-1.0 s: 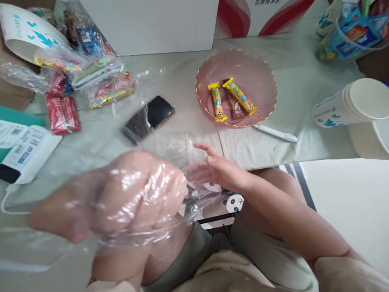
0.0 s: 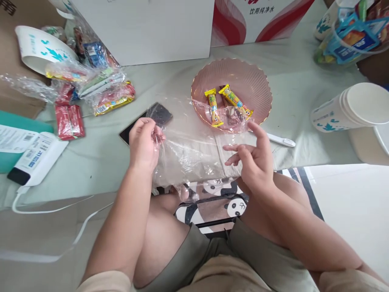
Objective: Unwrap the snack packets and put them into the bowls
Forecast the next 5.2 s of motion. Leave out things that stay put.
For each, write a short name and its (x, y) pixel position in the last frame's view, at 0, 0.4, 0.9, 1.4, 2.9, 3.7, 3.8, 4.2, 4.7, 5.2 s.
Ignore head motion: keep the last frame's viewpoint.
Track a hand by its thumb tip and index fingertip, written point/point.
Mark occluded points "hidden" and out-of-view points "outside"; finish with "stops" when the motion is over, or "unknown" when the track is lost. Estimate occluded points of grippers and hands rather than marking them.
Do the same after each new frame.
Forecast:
clear plastic wrap: (198, 146) (197, 152) (192, 159) (195, 157) (206, 162) (218, 152) (216, 118) (220, 122) (216, 140) (214, 168)
left hand: (158, 121)/(153, 126) (180, 142)/(175, 143) (168, 139)/(166, 132) (163, 131)/(159, 131) (173, 166)/(172, 174) (204, 155)/(181, 158) (194, 141)/(174, 149) (191, 141)/(183, 152) (200, 164)/(205, 153) (208, 175)/(205, 158)
right hand: (237, 144)/(243, 127) (237, 141)/(244, 131) (233, 148)/(240, 140) (240, 143)/(245, 144) (251, 147)/(247, 142) (287, 136)/(267, 126) (286, 142)/(251, 134) (227, 145)/(230, 143) (232, 167)/(242, 131) (233, 165)/(237, 170)

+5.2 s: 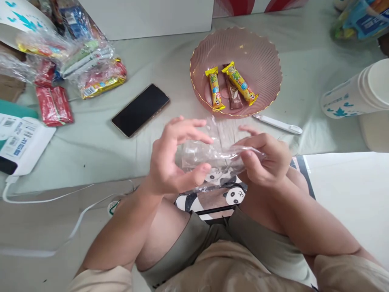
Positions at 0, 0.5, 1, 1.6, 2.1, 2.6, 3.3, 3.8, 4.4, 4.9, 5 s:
clear plastic wrap: (216, 154) (213, 141) (129, 83) (27, 93) (30, 97) (91, 71) (252, 120) (254, 153) (299, 143) (261, 141) (261, 139)
white paper cup with teal print: (21, 24) (21, 24) (21, 24) (3, 25) hidden hidden (306, 76) stops
left hand: (210, 162)/(207, 141) (210, 151)/(208, 133) (121, 102)/(118, 99) (46, 110)/(46, 112) (50, 113)/(47, 114) (96, 91)/(89, 92) (234, 121)/(235, 123) (233, 152)/(230, 148) (242, 119)/(239, 130) (242, 133)/(254, 117) (244, 130)/(255, 114)
right hand: (238, 150)/(240, 157) (220, 144)/(222, 143) (223, 130)/(225, 130) outside unknown

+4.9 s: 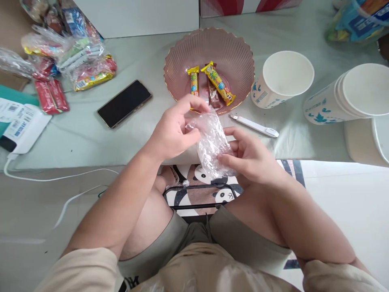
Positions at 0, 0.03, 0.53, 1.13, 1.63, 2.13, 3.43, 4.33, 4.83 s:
clear plastic wrap: (211, 142) (211, 140) (223, 135) (325, 68) (288, 78) stops
bunch of yellow and red snack bars: (94, 74) (94, 74) (94, 74) (94, 74) (94, 74) (94, 74) (106, 71) (163, 124) (169, 131)
clear plastic wrap: (93, 71) (93, 71) (93, 71) (93, 71) (93, 71) (93, 71) (106, 59) (166, 124) (173, 129)
white utility knife: (255, 127) (255, 127) (255, 127) (255, 127) (255, 127) hidden hidden (246, 127) (214, 153)
wrapped pack of pale green and red snacks: (82, 54) (82, 54) (82, 54) (82, 54) (82, 54) (82, 54) (89, 59) (112, 60) (112, 60)
left hand: (200, 134)/(208, 118) (202, 130)/(208, 115) (220, 145)/(232, 124) (209, 111)/(208, 114) (168, 88)/(163, 94) (89, 83)/(82, 91) (35, 82)/(43, 86) (161, 123)/(147, 110) (167, 130)/(161, 116)
right hand: (216, 155)/(217, 134) (215, 155)/(216, 134) (223, 143)/(235, 109) (316, 82)/(326, 78) (286, 103)/(281, 100) (179, 137)/(171, 138) (116, 103)/(118, 74) (230, 127)/(230, 121) (206, 153)/(209, 154)

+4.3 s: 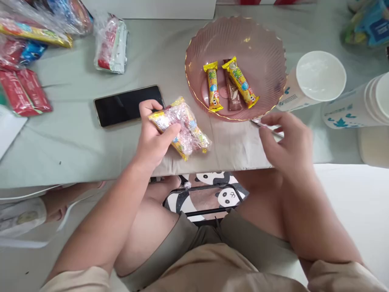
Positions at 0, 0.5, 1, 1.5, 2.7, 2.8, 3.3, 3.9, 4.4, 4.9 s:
bunch of yellow and red snack bars: (181, 128) (188, 136) (195, 138) (192, 140) (201, 136) (198, 137) (194, 138) (194, 138) (197, 141) (178, 127)
clear plastic wrap: (182, 127) (190, 134) (196, 135) (192, 137) (202, 135) (199, 136) (195, 137) (196, 136) (198, 140) (179, 123)
white utility knife: (270, 130) (233, 160) (220, 139) (218, 137) (219, 140) (214, 136) (211, 151) (220, 157) (231, 160) (210, 176)
left hand: (182, 127)/(162, 111) (188, 136)/(177, 118) (189, 135)/(185, 123) (189, 136)/(181, 124) (193, 128)/(196, 126) (192, 130)/(196, 132) (191, 145)/(196, 131) (191, 147)/(188, 134) (193, 148)/(193, 134) (185, 132)/(168, 117)
right hand: (259, 132)/(257, 125) (230, 160)/(233, 160) (217, 144)/(220, 144) (216, 143)/(219, 141) (213, 148)/(209, 140) (210, 144)/(205, 139) (206, 147)/(216, 149) (218, 151)/(207, 146) (212, 150)/(214, 156) (193, 172)/(194, 173)

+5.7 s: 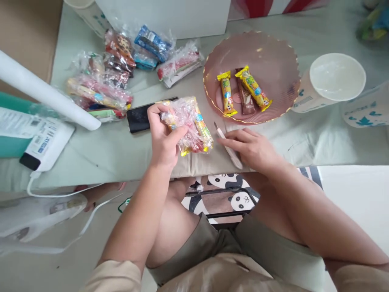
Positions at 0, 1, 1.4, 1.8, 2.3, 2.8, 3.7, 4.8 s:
bunch of yellow and red snack bars: (188, 126) (199, 139) (185, 142) (188, 150) (195, 142) (202, 137) (222, 128) (314, 43)
clear plastic wrap: (187, 122) (199, 135) (186, 148) (182, 142) (185, 140) (184, 149) (192, 135) (163, 156)
white utility knife: (229, 148) (204, 155) stops
left hand: (179, 118)/(165, 109) (181, 124)/(181, 121) (184, 127)/(178, 116) (163, 110)/(162, 121) (187, 138)/(172, 152) (185, 139)/(179, 154) (195, 130)/(190, 153) (133, 104)/(150, 135)
right hand: (235, 144)/(217, 140) (212, 152)/(207, 150) (211, 174)/(206, 180) (218, 169)/(213, 174) (207, 165)/(202, 165) (202, 152)/(206, 139) (204, 147)/(206, 139) (272, 74)/outside

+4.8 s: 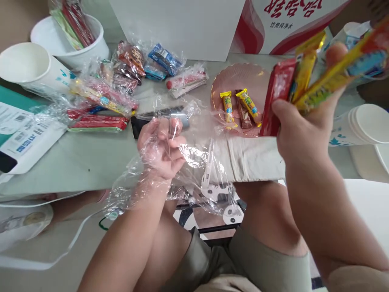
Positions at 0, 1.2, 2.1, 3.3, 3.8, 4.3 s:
bunch of yellow and red snack bars: (307, 81) (245, 107) stops
clear plastic wrap: (176, 162) (246, 164) (226, 161) (216, 148) (220, 143) (217, 162)
left hand: (157, 112)/(166, 141) (201, 129)/(197, 135) (193, 135)/(188, 133) (187, 134)/(180, 129) (185, 129)/(172, 127) (181, 131)/(177, 132)
right hand: (276, 99)/(320, 40) (272, 138)/(277, 148) (259, 150)/(260, 145) (244, 158)/(246, 154) (253, 153)/(257, 148) (265, 154)/(259, 164)

